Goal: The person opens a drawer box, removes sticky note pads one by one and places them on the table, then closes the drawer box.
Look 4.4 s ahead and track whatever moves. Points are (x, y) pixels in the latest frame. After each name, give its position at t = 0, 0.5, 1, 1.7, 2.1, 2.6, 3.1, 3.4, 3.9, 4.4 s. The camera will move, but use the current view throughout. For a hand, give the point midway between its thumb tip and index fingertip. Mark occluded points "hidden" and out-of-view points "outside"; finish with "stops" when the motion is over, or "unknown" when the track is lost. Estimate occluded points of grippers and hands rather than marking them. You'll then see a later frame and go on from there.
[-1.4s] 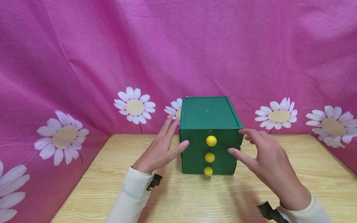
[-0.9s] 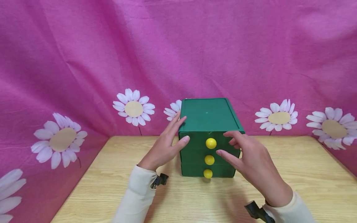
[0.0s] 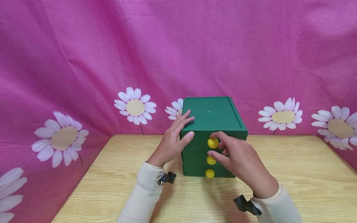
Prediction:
green drawer with yellow knob: (213, 139) (213, 139) (213, 140) (213, 142) (214, 145) (214, 148) (214, 151) (215, 153) (215, 155) (216, 156)
right hand: (210, 146) (210, 144) (210, 144) (211, 147) (211, 150) (212, 153) (212, 156) (213, 158) (212, 163) (214, 167)

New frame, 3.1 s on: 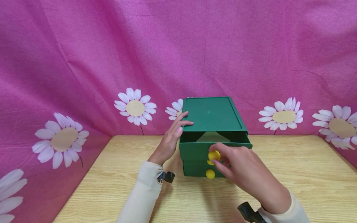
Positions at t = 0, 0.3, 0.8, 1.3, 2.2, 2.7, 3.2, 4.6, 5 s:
green drawer with yellow knob: (214, 151) (215, 153) (215, 155) (216, 157) (216, 160) (216, 162) stops
right hand: (213, 156) (213, 158) (213, 163) (214, 167) (215, 174) (216, 177) (217, 181) (225, 173) (237, 161)

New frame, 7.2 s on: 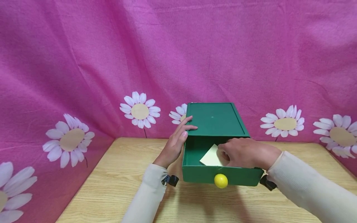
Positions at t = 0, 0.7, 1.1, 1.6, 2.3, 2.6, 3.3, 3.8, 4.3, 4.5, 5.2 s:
pale yellow sticky note pad: (218, 159) (219, 155) (220, 155) (218, 155) (219, 147) (223, 146) (235, 149) (244, 150) (260, 154) (267, 153) (281, 149)
right hand: (228, 159) (223, 160) (223, 160) (218, 156) (219, 149) (223, 146) (236, 150) (244, 153) (259, 155) (265, 155) (276, 152)

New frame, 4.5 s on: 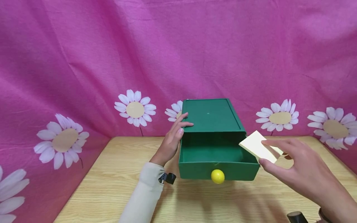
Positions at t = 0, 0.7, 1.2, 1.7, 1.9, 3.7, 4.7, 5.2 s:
pale yellow sticky note pad: (261, 147) (275, 144) (278, 146) (280, 150) (280, 150) hidden hidden (290, 170)
right hand: (260, 150) (271, 146) (276, 145) (280, 149) (280, 151) unknown

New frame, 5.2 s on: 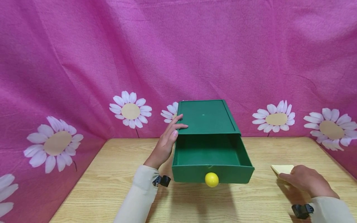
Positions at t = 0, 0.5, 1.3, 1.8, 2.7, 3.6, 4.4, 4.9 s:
pale yellow sticky note pad: (286, 172) (291, 173) (294, 174) (295, 174) stops
right hand: (282, 177) (287, 180) (289, 180) (290, 180) (290, 179) (287, 166) (271, 152) (265, 149)

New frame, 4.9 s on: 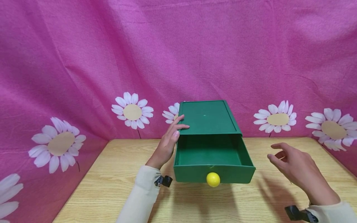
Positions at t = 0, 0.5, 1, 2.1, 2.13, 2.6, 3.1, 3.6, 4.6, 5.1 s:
green drawer with yellow knob: (213, 167) (213, 167) (213, 167) (213, 167) (213, 167) (213, 167) (213, 167) (213, 167) (212, 162) (211, 156)
right hand: (266, 150) (264, 148) (263, 148) (248, 167) (247, 168) (227, 179) (214, 182) (211, 182) (209, 173) (208, 163)

